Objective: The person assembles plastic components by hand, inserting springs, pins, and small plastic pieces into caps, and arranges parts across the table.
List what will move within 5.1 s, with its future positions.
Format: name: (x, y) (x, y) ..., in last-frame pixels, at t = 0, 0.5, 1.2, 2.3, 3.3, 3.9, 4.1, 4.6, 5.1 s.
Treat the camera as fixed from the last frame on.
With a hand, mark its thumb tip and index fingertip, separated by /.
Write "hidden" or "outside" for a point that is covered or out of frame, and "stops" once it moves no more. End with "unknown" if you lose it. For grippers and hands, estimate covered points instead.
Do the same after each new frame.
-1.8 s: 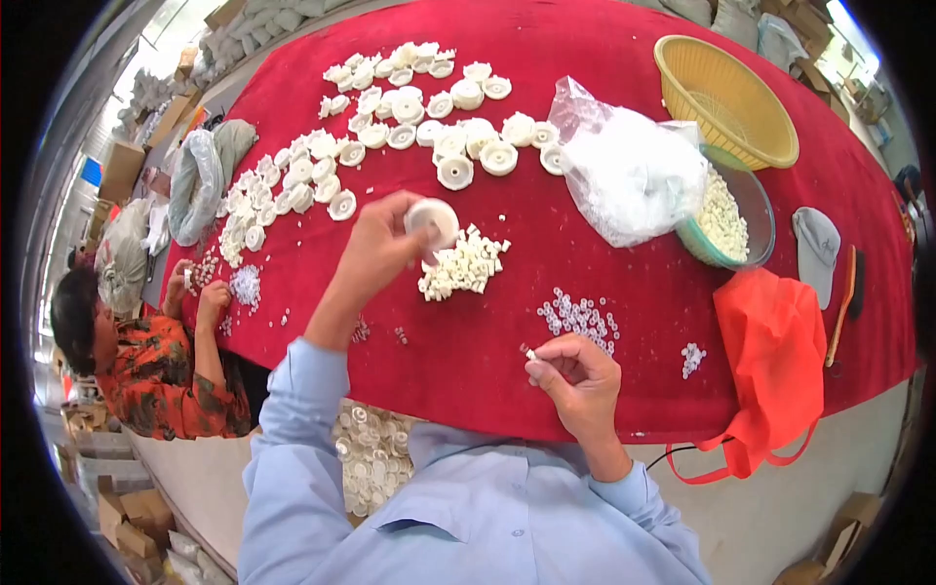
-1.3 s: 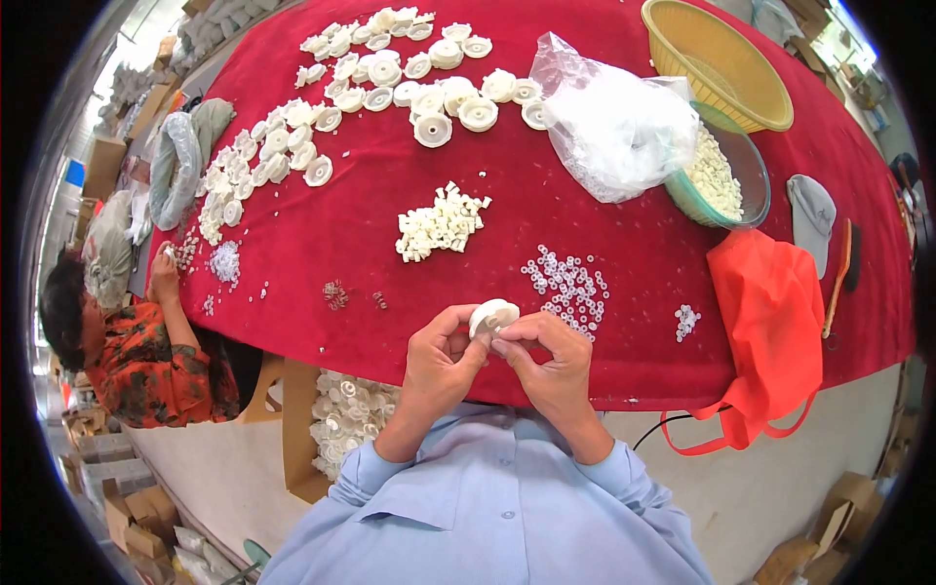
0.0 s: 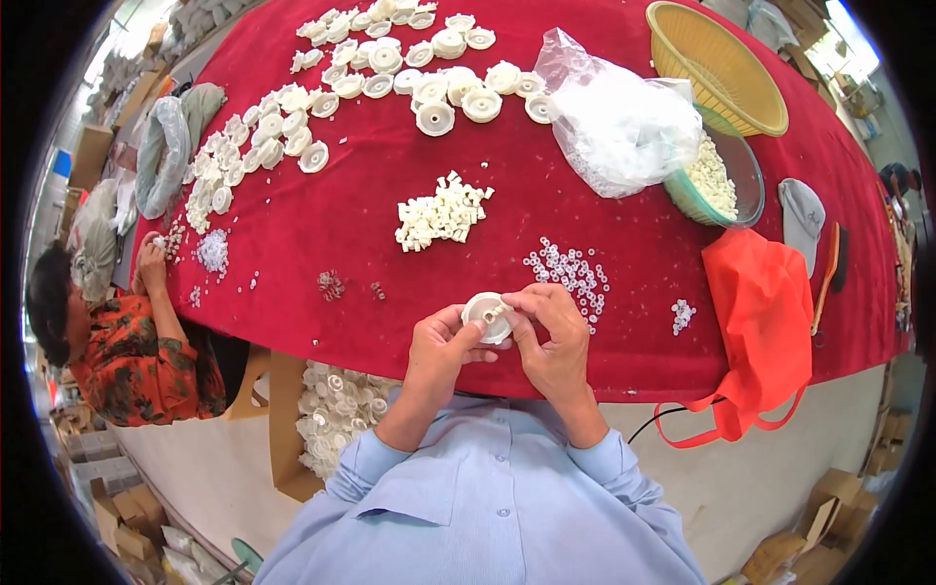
white round plastic cap: (488, 317) (491, 318) (487, 321) (470, 315) (479, 316) (496, 331) (486, 331) (447, 327) (446, 327)
left hand: (481, 320)/(492, 311) (486, 324)/(491, 315) (480, 323)/(488, 312) (458, 315)/(461, 297) (471, 330)/(471, 311) (487, 354)/(491, 328) (482, 346)/(479, 315) (448, 324)/(446, 309) (446, 326)/(446, 306)
right hand: (511, 315)/(512, 299) (509, 320)/(502, 308) (500, 322)/(503, 313) (510, 319)/(511, 312) (489, 335)/(492, 318) (492, 337)/(496, 316) (489, 332)/(490, 314) (505, 329)/(498, 302) (568, 235)/(566, 224)

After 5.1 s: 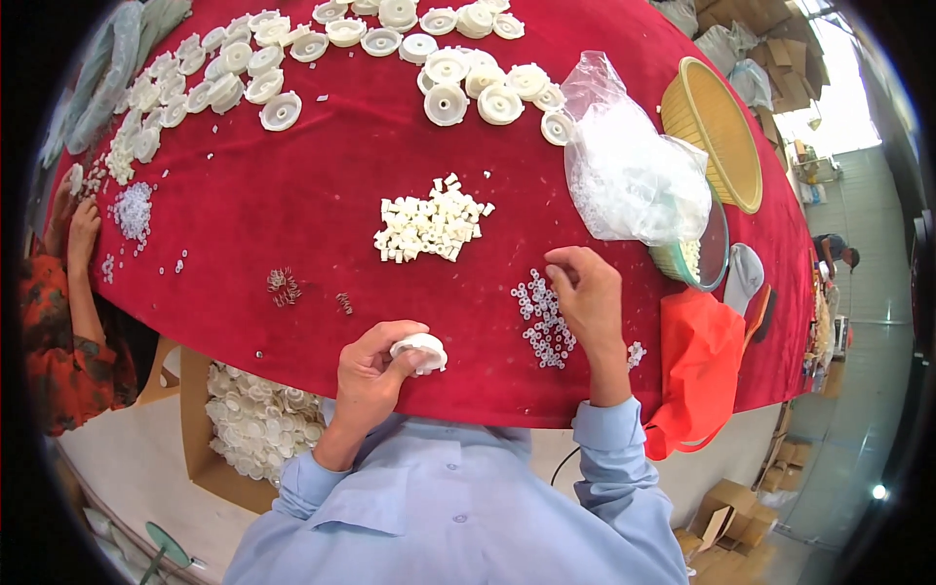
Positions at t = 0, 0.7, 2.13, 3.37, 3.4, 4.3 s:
white round plastic cap: (420, 352) (425, 366) (454, 430) (468, 445) stops
small translucent plastic washer: hidden (528, 302) (458, 412) hidden hidden hidden
left hand: (420, 351)/(422, 329) (417, 358)/(420, 346) (442, 413)/(458, 417) (448, 435)/(462, 443) stops
right hand: (553, 268)/(553, 257) (529, 301)/(528, 302) (473, 412)/(466, 406) (472, 462)/(487, 440) (472, 461)/(488, 441) (475, 463)/(491, 448)

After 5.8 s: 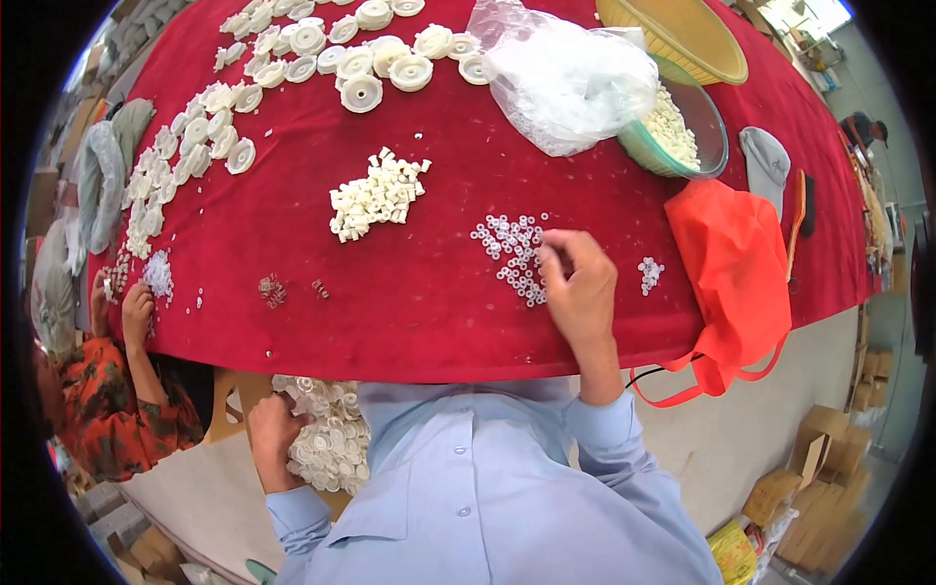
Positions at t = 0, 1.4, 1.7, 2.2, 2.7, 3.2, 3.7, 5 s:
small cream plastic pin: hidden (377, 274) (382, 275) (392, 277) (390, 277) hidden hidden (423, 312)
small metal spring: hidden (332, 292) (332, 292) (332, 292) (336, 297) (360, 307) hidden (400, 327)
small metal spring: hidden (336, 296) (336, 296) (336, 296) (339, 300) (355, 305) (375, 313) (375, 313)
left hand: (309, 417)/(293, 415) (319, 297)/(317, 277) (320, 301)/(311, 290) (327, 308)/(305, 280) (326, 302)/(321, 294) (346, 312)/(345, 307) (333, 303)/(347, 320) (392, 338)/(383, 324)
right hand: (548, 250)/(548, 239) (377, 277)/(381, 265) (390, 288)/(394, 279) (405, 285)/(404, 274) (405, 286)/(402, 275) (364, 314)/(365, 304) (380, 308)/(380, 296) (421, 317)/(416, 305)

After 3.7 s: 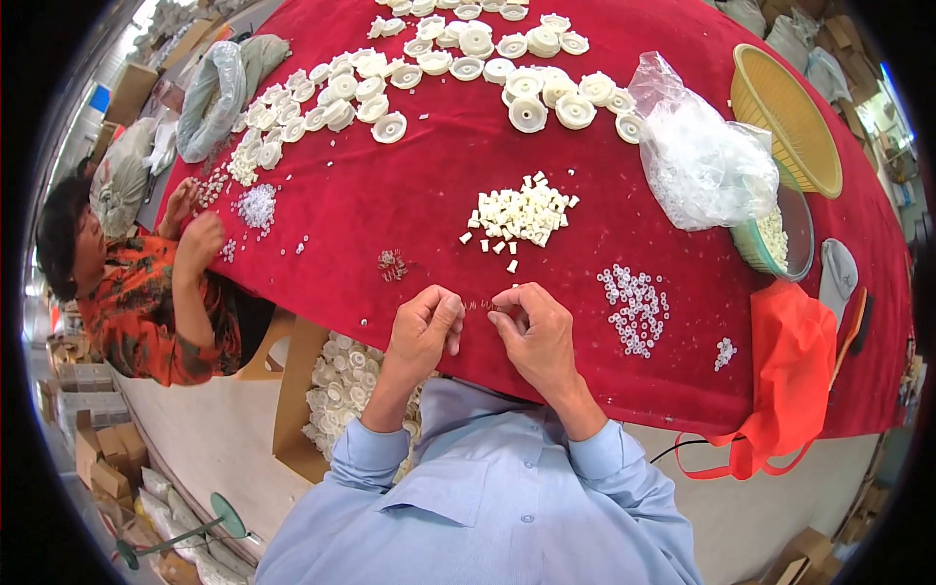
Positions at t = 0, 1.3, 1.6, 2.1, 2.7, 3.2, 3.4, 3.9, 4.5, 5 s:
small cream plastic pin: hidden (538, 330) (524, 341) (524, 352) stops
left hand: (455, 295)/(460, 315) (502, 345)/(499, 329) (506, 352)/(505, 335) (505, 349)/(509, 342) (508, 350)/(511, 339) (514, 353)/(518, 356) (516, 357)/(519, 344) (513, 354)/(517, 349) stops
right hand: (497, 314)/(502, 303) (535, 334)/(534, 322) (528, 345)/(520, 329) (522, 357)/(523, 338) (527, 358)/(529, 337) (525, 365)/(525, 342) (523, 366)/(524, 338) (531, 359)/(532, 340) (533, 359)/(534, 344) (535, 361)/(538, 349)

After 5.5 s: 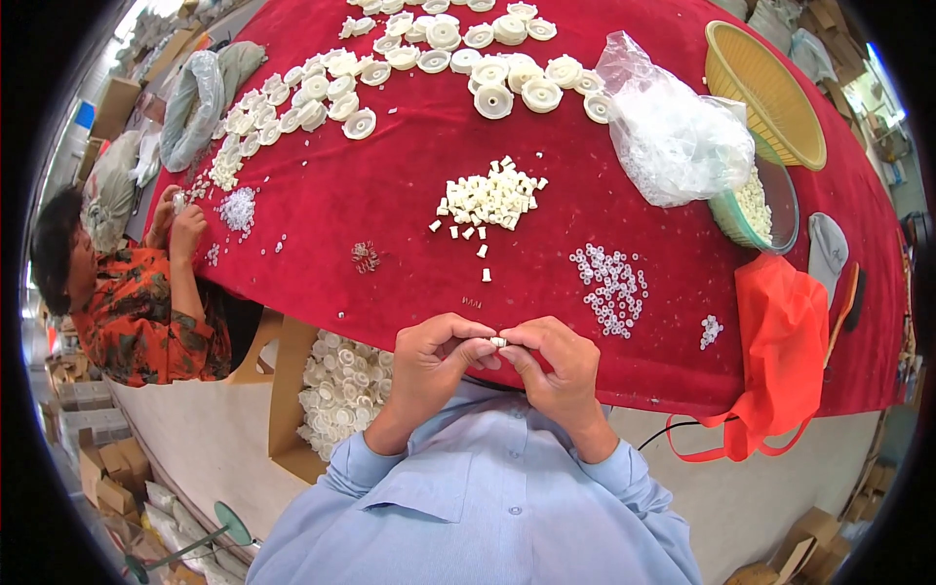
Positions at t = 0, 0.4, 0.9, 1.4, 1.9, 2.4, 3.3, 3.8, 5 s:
white round plastic cap: (360, 123) (360, 123) (360, 123) (364, 121) (501, 305) (522, 308) (532, 342) (527, 342) (514, 326)
small cream plastic pin: (499, 342) (497, 345) (503, 327) (519, 316) (511, 327) (520, 321) hidden hidden (512, 328)
small metal spring: (491, 341) (491, 343) (492, 320) (508, 308) (504, 320) hidden hidden hidden hidden
left hand: (487, 345)/(488, 335) (485, 351)/(485, 337) (348, 166)/(344, 164) (362, 122)/(345, 130) (486, 310)/(482, 286) (505, 321)/(504, 294) (510, 357)/(518, 329) (505, 354)/(510, 329) (496, 334)/(506, 318)
right hand: (503, 346)/(508, 333) (497, 348)/(501, 337) (505, 335)/(509, 325) (519, 324)/(527, 315) (512, 336)/(521, 325) (520, 329)/(530, 321) (524, 346)/(530, 321) (517, 349)/(519, 327) (520, 333)/(524, 319)

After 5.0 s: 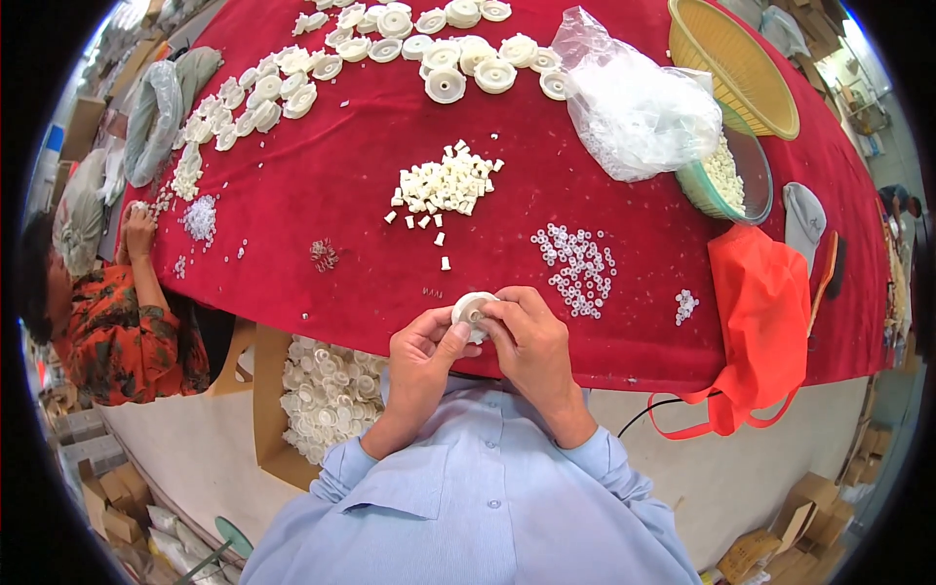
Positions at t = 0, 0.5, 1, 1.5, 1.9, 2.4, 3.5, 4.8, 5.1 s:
white round plastic cap: (475, 314) (474, 309) (467, 308) (475, 311) (476, 311) (482, 317) (485, 323) (491, 321) (494, 323)
small cream plastic pin: (477, 316) (475, 310) (513, 299) (487, 319) (479, 320) (483, 328) (487, 329) stops
left hand: (460, 324)/(470, 306) (463, 311)/(473, 302) (457, 312)/(468, 302) (465, 323)/(472, 304) (470, 326)/(473, 303) stops
right hand: (486, 321)/(488, 306) (491, 314)/(494, 303) (514, 304)/(518, 294) (493, 329)/(498, 317) (487, 329)/(488, 319) (491, 324)/(506, 292) (494, 333)/(492, 303) stops

